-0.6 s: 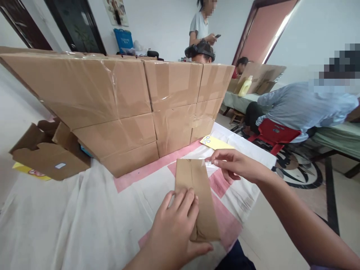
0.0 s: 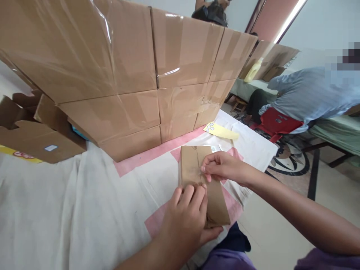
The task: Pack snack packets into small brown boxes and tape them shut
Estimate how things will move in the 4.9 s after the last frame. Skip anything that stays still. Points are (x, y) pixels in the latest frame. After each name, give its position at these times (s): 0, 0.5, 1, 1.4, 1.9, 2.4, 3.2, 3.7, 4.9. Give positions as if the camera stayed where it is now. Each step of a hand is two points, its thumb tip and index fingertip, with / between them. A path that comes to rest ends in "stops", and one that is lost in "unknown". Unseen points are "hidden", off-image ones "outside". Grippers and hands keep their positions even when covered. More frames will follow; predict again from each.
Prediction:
small brown box with purple contents: (201, 186) (203, 184) (205, 185) (207, 185) (206, 179) (212, 183) (208, 183) (207, 183) (213, 180)
strip of clear tape: (201, 172) (203, 177) (203, 185) (201, 190) (195, 215) (206, 193) (205, 179) (213, 169) (208, 176)
left hand: (224, 227)/(205, 188) (224, 228)/(204, 187) (198, 186)/(191, 180) (199, 191)/(193, 207) (179, 219)/(168, 248) (197, 191)/(189, 205) (209, 175)/(201, 188) (212, 169)/(206, 181) (209, 175)/(197, 181)
right hand: (199, 172)/(206, 175) (208, 180)/(208, 180) (211, 183)/(207, 189) (204, 187)/(201, 187) (203, 169)/(195, 158) (213, 176)/(200, 178) (211, 178)/(201, 180) (216, 185)/(211, 177) (216, 184)/(217, 176)

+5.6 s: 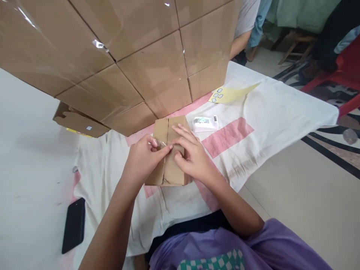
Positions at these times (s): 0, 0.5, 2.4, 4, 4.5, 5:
small brown box with notched flaps: (80, 122) (80, 122) (80, 122) (2, 147) (143, 160) (168, 160)
left hand: (171, 147)/(156, 149) (159, 141)/(148, 157) (169, 149)/(165, 157) unknown

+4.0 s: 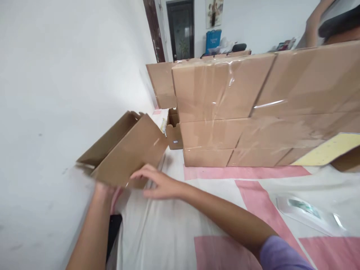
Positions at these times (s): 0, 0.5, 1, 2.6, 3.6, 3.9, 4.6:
small brown box with notched flaps: (125, 150) (241, 242) (258, 251) outside (324, 269) outside (306, 269)
yellow snack packet: (166, 151) (166, 151) (166, 151) (298, 269) (252, 241) (252, 243) (274, 246)
right hand: (142, 197)/(129, 182) outside outside outside outside outside outside/(327, 258)

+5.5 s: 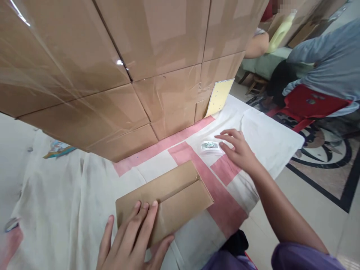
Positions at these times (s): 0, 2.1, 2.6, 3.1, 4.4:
small brown box with notched flaps: (164, 202) hidden hidden hidden (173, 194)
right hand: (220, 146)/(213, 142) (225, 146)/(229, 147) (227, 144)/(230, 145) (226, 146)/(234, 146) (240, 164)/(242, 160)

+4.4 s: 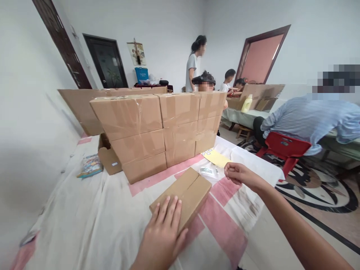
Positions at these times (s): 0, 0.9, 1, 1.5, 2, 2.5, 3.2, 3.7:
strip of clear tape: (222, 171) (192, 178) (191, 179) (188, 186) (181, 189) (180, 191) (178, 185) (183, 193)
left hand: (183, 225)/(180, 203) (200, 229)/(184, 202) (199, 229)/(184, 202) (199, 226)/(185, 201) (200, 229)/(186, 203) (200, 230)/(187, 204) (198, 227)/(184, 204) (204, 236)/(183, 205)
right hand: (223, 173)/(226, 174) (192, 184)/(186, 168) (191, 184)/(185, 169) (189, 187)/(188, 180) (185, 194)/(188, 192) (181, 192)/(192, 195) (177, 187)/(190, 188) (183, 196)/(191, 196)

